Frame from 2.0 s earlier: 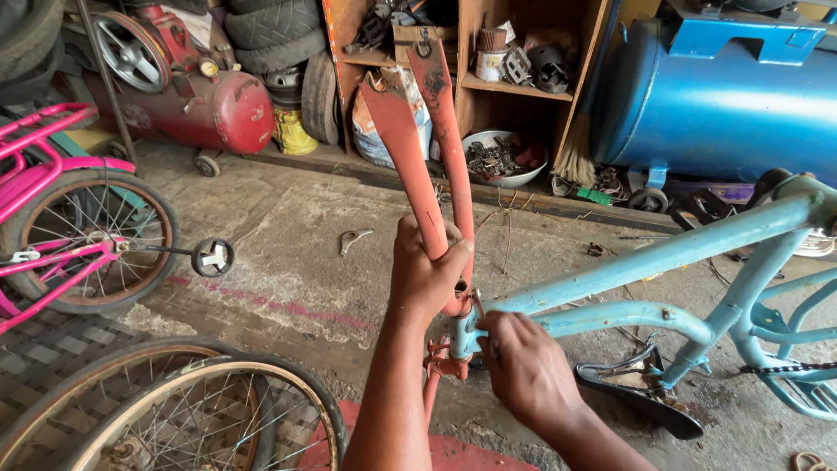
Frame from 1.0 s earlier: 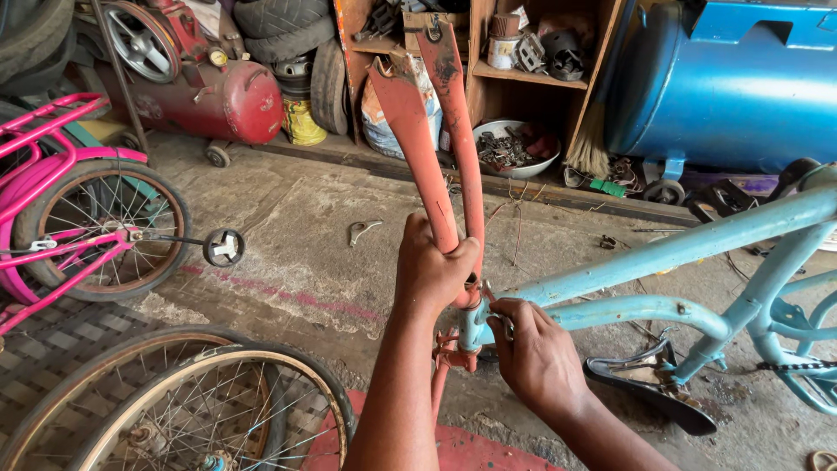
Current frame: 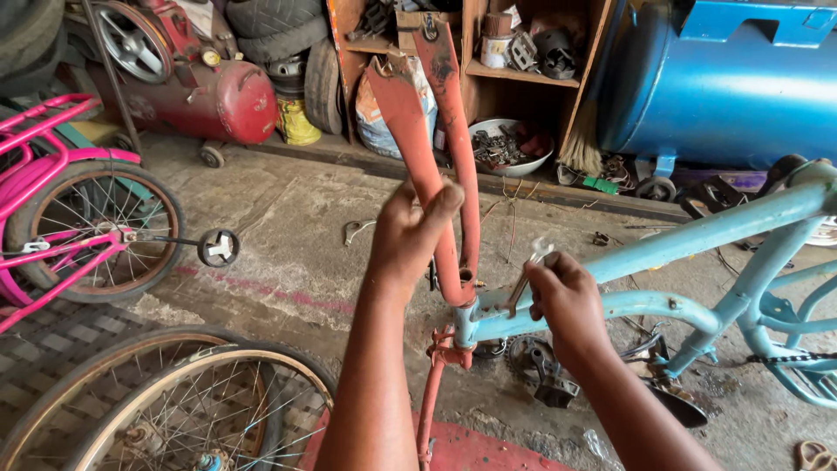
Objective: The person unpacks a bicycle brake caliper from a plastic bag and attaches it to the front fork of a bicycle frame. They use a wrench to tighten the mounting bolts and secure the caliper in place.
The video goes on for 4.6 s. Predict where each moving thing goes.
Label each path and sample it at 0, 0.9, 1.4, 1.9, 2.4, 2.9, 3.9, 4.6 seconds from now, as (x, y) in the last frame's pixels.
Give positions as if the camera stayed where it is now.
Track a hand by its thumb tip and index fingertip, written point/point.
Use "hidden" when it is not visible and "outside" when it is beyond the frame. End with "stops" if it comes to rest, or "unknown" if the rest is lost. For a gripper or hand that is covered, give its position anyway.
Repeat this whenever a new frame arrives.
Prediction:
small silver wrench: (526, 279) (453, 309) (447, 310) (446, 308) (454, 314) stops
left hand: (460, 196)/(452, 198) (410, 197)/(398, 231) (425, 211)/(402, 241) (429, 212)/(408, 236) (431, 211)/(405, 243) (433, 212)/(406, 242) (432, 211)/(412, 241) (437, 215)/(413, 248)
right hand: (532, 262)/(536, 275) (463, 320)/(455, 318) (456, 314)/(450, 321) (459, 316)/(452, 321) (460, 314)/(444, 311) (463, 314)/(447, 323) (469, 316)/(457, 329) (459, 320)/(440, 324)

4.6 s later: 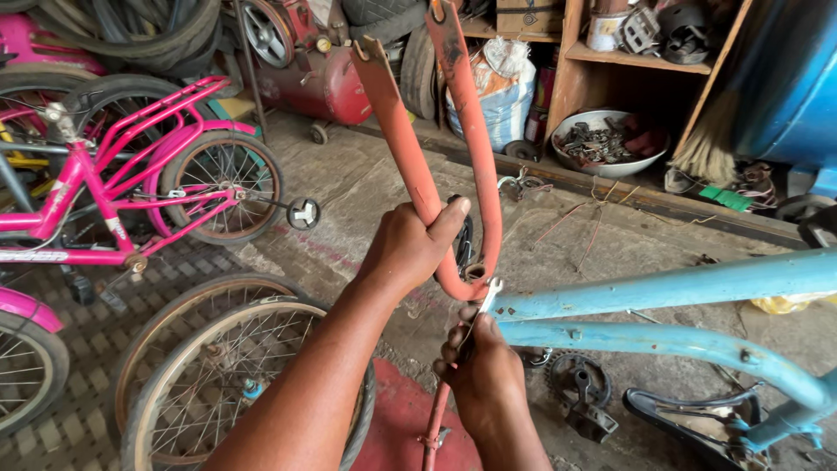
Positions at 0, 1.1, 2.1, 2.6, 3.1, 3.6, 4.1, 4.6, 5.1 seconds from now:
small silver wrench: (485, 306) (497, 309) (508, 303) (496, 301) (487, 294) (496, 304) (489, 296) (613, 279) (460, 304)
light blue bicycle frame with orange fork: (487, 311) (491, 316) (489, 315) (485, 319) (484, 309) (484, 314) (494, 314) (444, 381) (390, 376)
left hand: (465, 206)/(443, 238) (461, 207)/(436, 242) (464, 206)/(442, 238) (461, 205)/(440, 238) (461, 208)/(441, 240) (464, 205)/(442, 237) (469, 204)/(452, 223) (499, 161)/(496, 174) (423, 245)/(428, 258)
right hand: (488, 320)/(466, 319) (503, 313)/(484, 320) (503, 308)/(486, 320) (501, 302)/(485, 321) (488, 294)/(476, 303) (505, 309)/(482, 323) (488, 302)/(476, 317) (609, 289)/(582, 285) (465, 330)/(458, 332)

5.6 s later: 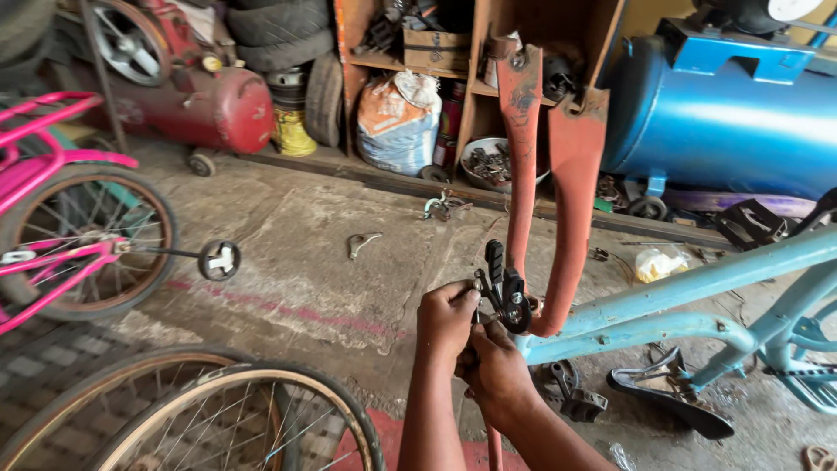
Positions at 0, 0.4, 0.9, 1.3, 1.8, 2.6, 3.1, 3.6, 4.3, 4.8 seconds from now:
small silver wrench: (476, 315) (482, 308) (490, 298) (430, 245) (476, 304) (514, 367) (641, 327) (601, 204) (610, 304) (526, 330)
left hand: (476, 292)/(476, 284) (480, 285)/(478, 279) (478, 258)/(484, 265) (391, 304)/(413, 308) (453, 259)/(455, 261) (477, 260)/(473, 270) (473, 257)/(479, 273) (466, 245)/(478, 263) (473, 259)/(481, 259) (508, 271)/(525, 302)
right hand: (473, 330)/(471, 332) (484, 329)/(471, 328) (501, 296)/(490, 302) (455, 239)/(436, 234) (460, 322)/(449, 333) (514, 402)/(515, 387) (616, 344)/(599, 337) (570, 240)/(547, 243) (621, 317)/(596, 331) (528, 345)/(508, 358)

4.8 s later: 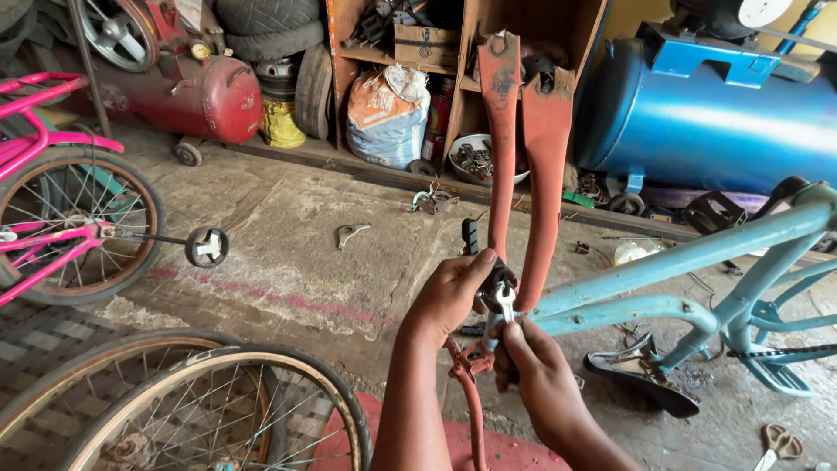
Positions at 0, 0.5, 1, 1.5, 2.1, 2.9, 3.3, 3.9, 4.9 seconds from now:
small silver wrench: (507, 311) (508, 303) (526, 295) (529, 281) (584, 208) (479, 211) (476, 205) (480, 210) (484, 214)
left hand: (491, 254)/(507, 285) (491, 251)/(506, 279) (505, 252)/(503, 287) (507, 257)/(494, 287) (476, 235)/(464, 230) (485, 234)/(481, 233) (484, 235)/(477, 230) (482, 237)/(477, 229) (475, 236)/(472, 230)
right hand: (509, 325)/(491, 338) (510, 317)/(510, 320) (542, 303)/(536, 291) (536, 289)/(537, 288) (596, 222)/(594, 212) (488, 196)/(470, 192) (485, 139)/(470, 127) (485, 195)/(474, 185) (490, 194)/(487, 183)

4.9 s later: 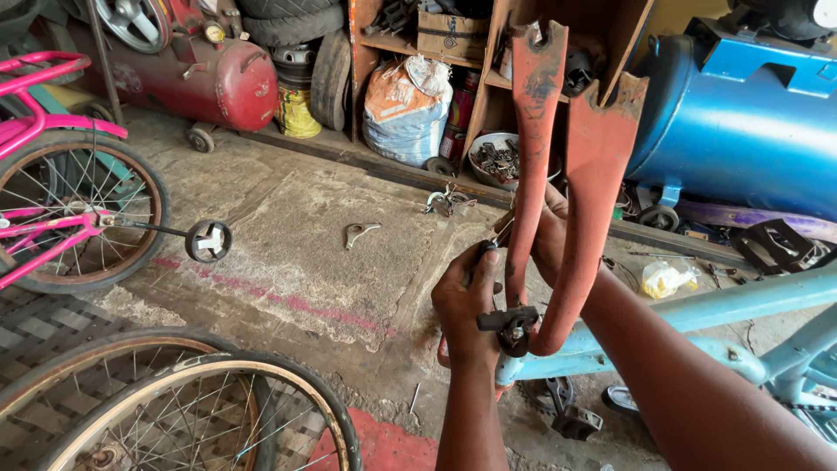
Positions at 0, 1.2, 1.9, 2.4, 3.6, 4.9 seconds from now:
small silver wrench: (505, 229) (603, 218) hidden hidden (707, 276) hidden
light blue bicycle frame with orange fork: (510, 366) (513, 365) (533, 373) (533, 373) (452, 347) (433, 337)
black brake caliper: (504, 314) (500, 308) (495, 302) (374, 249) stops
black brake caliper: (495, 358) (495, 358) (495, 358) (495, 358) (495, 358) (484, 427)
left hand: (494, 254)/(490, 246) (485, 234)/(473, 274) (508, 229)/(470, 253) (470, 193)/(446, 239) (390, 149)/(396, 198) (364, 172)/(363, 214)
right hand: (513, 206)/(510, 194) (631, 190)/(610, 205) outside outside (677, 267)/(654, 286) (472, 442)/(466, 419)

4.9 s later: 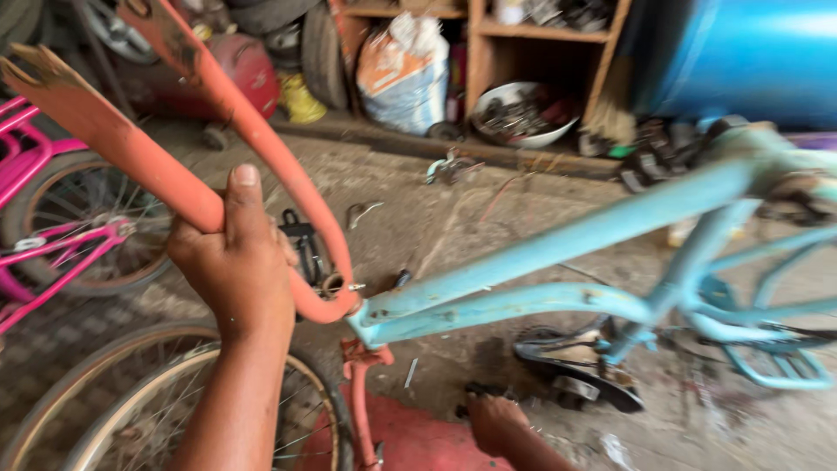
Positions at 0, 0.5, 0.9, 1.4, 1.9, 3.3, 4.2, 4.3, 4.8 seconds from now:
light blue bicycle frame with orange fork: (371, 322) (388, 333) (382, 319) stops
black brake caliper: (484, 396) (639, 275) outside outside outside outside outside outside outside
left hand: (244, 168)/(255, 210) (313, 199)/(231, 197) outside outside outside outside outside outside outside
right hand: (468, 411)/(465, 389) (687, 272)/(675, 235) outside outside outside outside outside outside outside

